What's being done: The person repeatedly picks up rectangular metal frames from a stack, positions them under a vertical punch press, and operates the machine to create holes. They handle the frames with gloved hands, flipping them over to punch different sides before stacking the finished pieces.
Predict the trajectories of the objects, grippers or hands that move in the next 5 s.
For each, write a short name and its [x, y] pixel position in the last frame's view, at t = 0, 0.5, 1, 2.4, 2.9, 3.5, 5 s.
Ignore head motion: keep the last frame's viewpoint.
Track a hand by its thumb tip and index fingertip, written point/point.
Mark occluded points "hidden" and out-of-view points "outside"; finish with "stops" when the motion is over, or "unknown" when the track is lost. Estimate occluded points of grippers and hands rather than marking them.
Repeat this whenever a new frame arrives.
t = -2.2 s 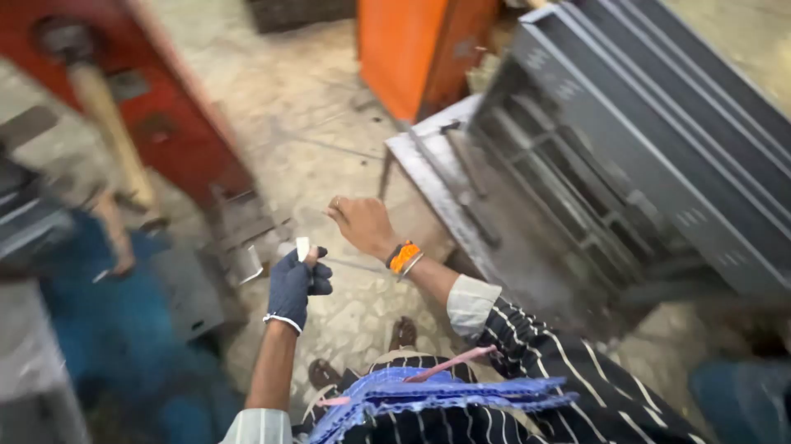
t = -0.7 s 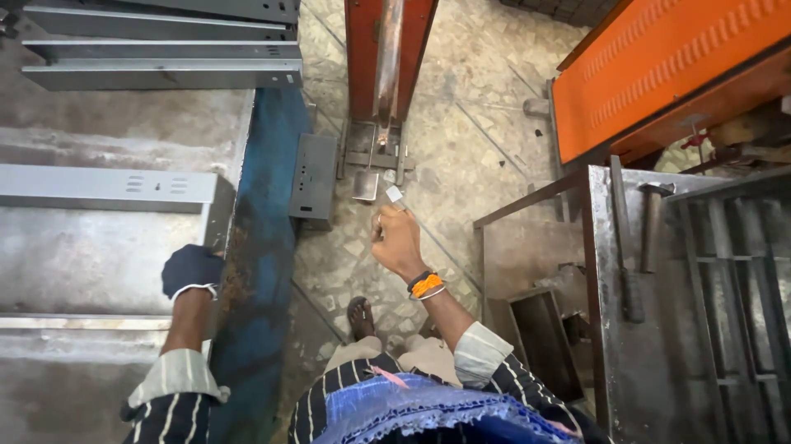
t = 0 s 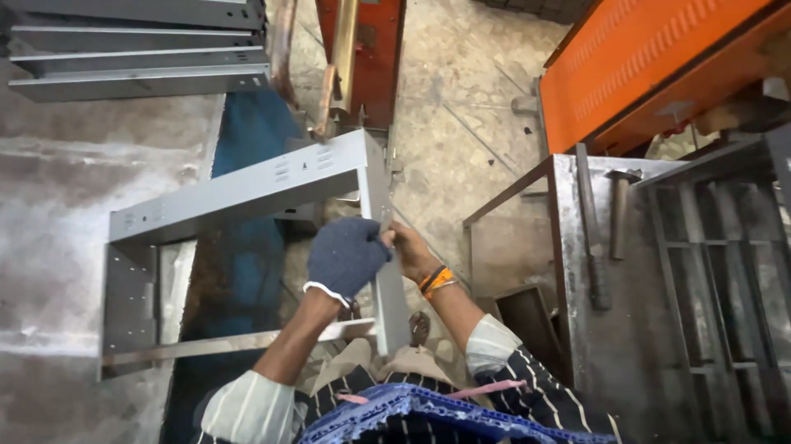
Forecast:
gray rectangular sheet-metal frame: [247, 259] [378, 265] [441, 271] [365, 204] stops
small flat metal strip: [394, 214] [436, 239] [418, 261] [331, 190] [297, 133] [291, 131] [310, 124]
left hand: [392, 236]/[376, 240] [445, 245]/[434, 265] [424, 266]/[423, 290] [330, 197]/[337, 214] [289, 145]/[291, 123] [291, 135]/[299, 113] [325, 131]/[316, 113]
right hand: [392, 221]/[379, 224] [440, 229]/[421, 211] [435, 250]/[425, 231] [354, 210]/[367, 126] [356, 209]/[363, 129] [359, 209]/[363, 123] [350, 202]/[358, 126]

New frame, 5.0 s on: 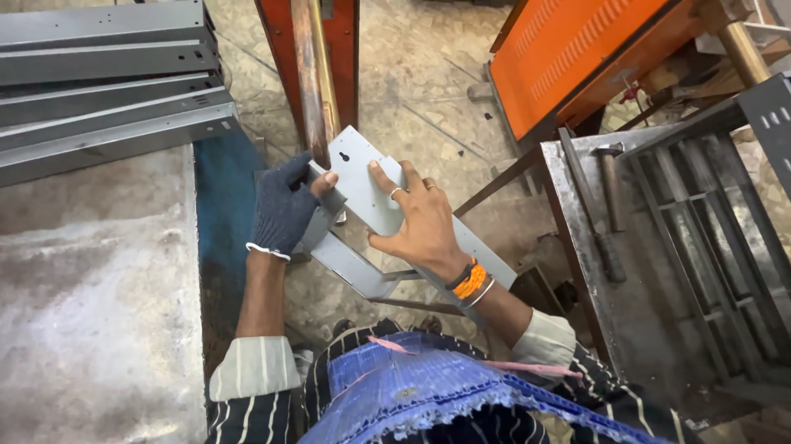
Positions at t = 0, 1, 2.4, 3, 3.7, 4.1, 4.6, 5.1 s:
left hand: [335, 175]/[318, 158] [336, 177]/[325, 167] [333, 177]/[321, 164] [330, 177]/[322, 159] [316, 167]/[316, 142] [315, 164]/[317, 143] [309, 168]/[294, 144] [308, 170]/[306, 154]

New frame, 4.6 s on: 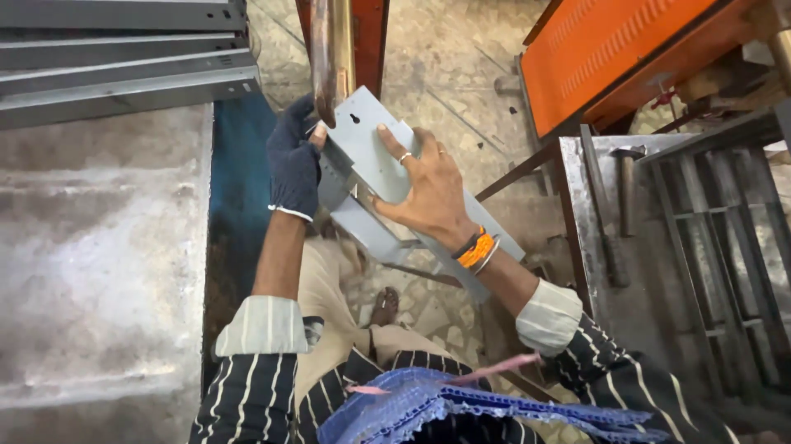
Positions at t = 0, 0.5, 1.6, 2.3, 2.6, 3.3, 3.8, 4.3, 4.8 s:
gray rectangular sheet-metal frame: [402, 200] [404, 198] [402, 197] [401, 193] [400, 191] [408, 189] [437, 175] [441, 162] [441, 164]
left hand: [325, 126]/[313, 100] [324, 127]/[324, 112] [314, 122]/[319, 109] [359, 144]/[321, 116] [362, 143]/[325, 116] [357, 138]/[317, 109] [377, 169]/[332, 129] [383, 170]/[331, 137] [381, 165]/[331, 137]
right hand: [374, 200]/[379, 125] [376, 201]/[376, 128] [371, 205]/[376, 128] [372, 202]/[374, 127] [371, 200]/[373, 126] [368, 189]/[369, 116] [401, 187]/[388, 119] [411, 185]/[387, 120] [411, 185]/[387, 121]

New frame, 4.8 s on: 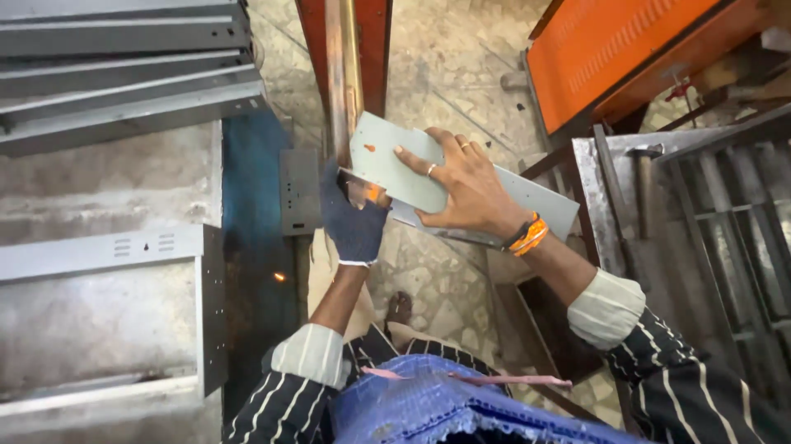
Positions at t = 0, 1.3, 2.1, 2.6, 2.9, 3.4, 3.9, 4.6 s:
gray rectangular sheet-metal frame: [451, 187] [447, 255] [507, 321] [507, 286] [498, 269] [379, 264] [421, 264] [431, 251]
small flat metal strip: hidden hidden [400, 239] [367, 190] [400, 184] [486, 210] [491, 259] [250, 175]
left hand: [389, 190]/[336, 164] [405, 225]/[370, 182] [399, 261]/[399, 249] [362, 207]/[363, 214] [394, 205]/[392, 207] [467, 240]/[467, 226] [469, 267]/[479, 251] [248, 201]/[254, 199]
right hand: [421, 212]/[394, 150] [414, 255]/[451, 173] [464, 309]/[511, 232] [547, 333]/[631, 232] [587, 305]/[633, 205] [449, 283]/[459, 259] [448, 260]/[459, 254] [504, 266]/[518, 248]

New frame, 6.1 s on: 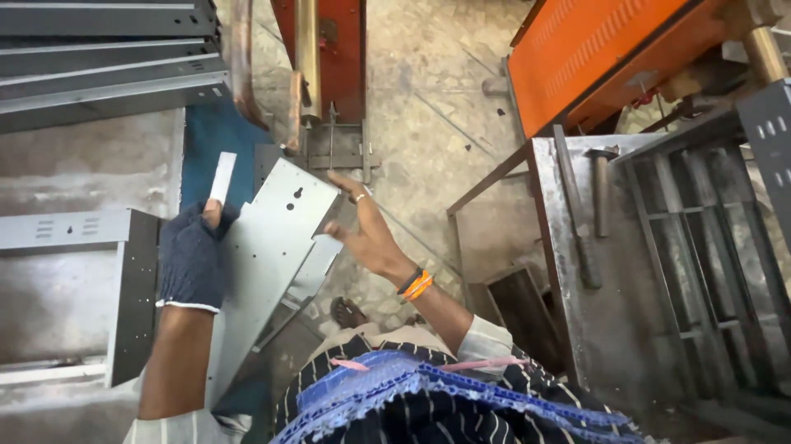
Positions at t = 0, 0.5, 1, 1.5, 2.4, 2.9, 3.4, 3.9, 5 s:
gray rectangular sheet-metal frame: [266, 277] [253, 226] [256, 218] [253, 235] [269, 211] [268, 224] stops
small flat metal strip: [222, 179] [217, 117] [220, 108] [228, 167] [349, 148] [345, 142] [349, 142] [342, 136] [329, 130]
left hand: [216, 201]/[230, 217] [208, 139]/[219, 157] [211, 130]/[223, 148] [216, 188]/[230, 182] [258, 168]/[234, 131] [257, 164]/[236, 136] [266, 165]/[242, 137] [269, 167]/[243, 144] [268, 158]/[255, 136]
right hand: [323, 230]/[333, 175] [289, 199]/[317, 107] [292, 176]/[304, 104] [306, 165]/[335, 129] [359, 160]/[352, 140] [355, 152]/[341, 134] [351, 149]/[345, 130] [334, 135]/[328, 122] [297, 174]/[318, 120]

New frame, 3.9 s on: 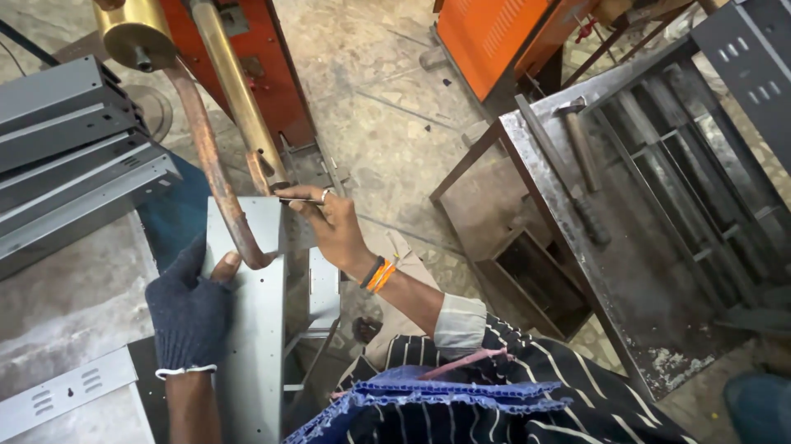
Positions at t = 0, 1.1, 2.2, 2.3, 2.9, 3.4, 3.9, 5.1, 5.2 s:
gray rectangular sheet-metal frame: [260, 314] [258, 320] [253, 335] [252, 336] [253, 344] [257, 344] [255, 341] [245, 335] [242, 333]
small flat metal strip: [300, 200] [285, 202] [290, 216] [288, 219] [288, 222] [295, 221] [289, 227] [300, 230] [300, 229]
left hand: [237, 257]/[203, 241] [233, 254]/[212, 233] [227, 264]/[212, 246] [226, 267]/[210, 247] [230, 277]/[214, 259] [238, 276]/[220, 259] [235, 277]/[215, 262] [234, 269]/[214, 245] [230, 267]/[213, 245]
right hand: [292, 203]/[281, 192] [268, 256]/[270, 195] [267, 265]/[272, 209] [267, 266]/[273, 211] [287, 235]/[270, 219] [285, 229]/[272, 219] [289, 289]/[274, 220] [270, 274]/[286, 221] [269, 274]/[285, 220]

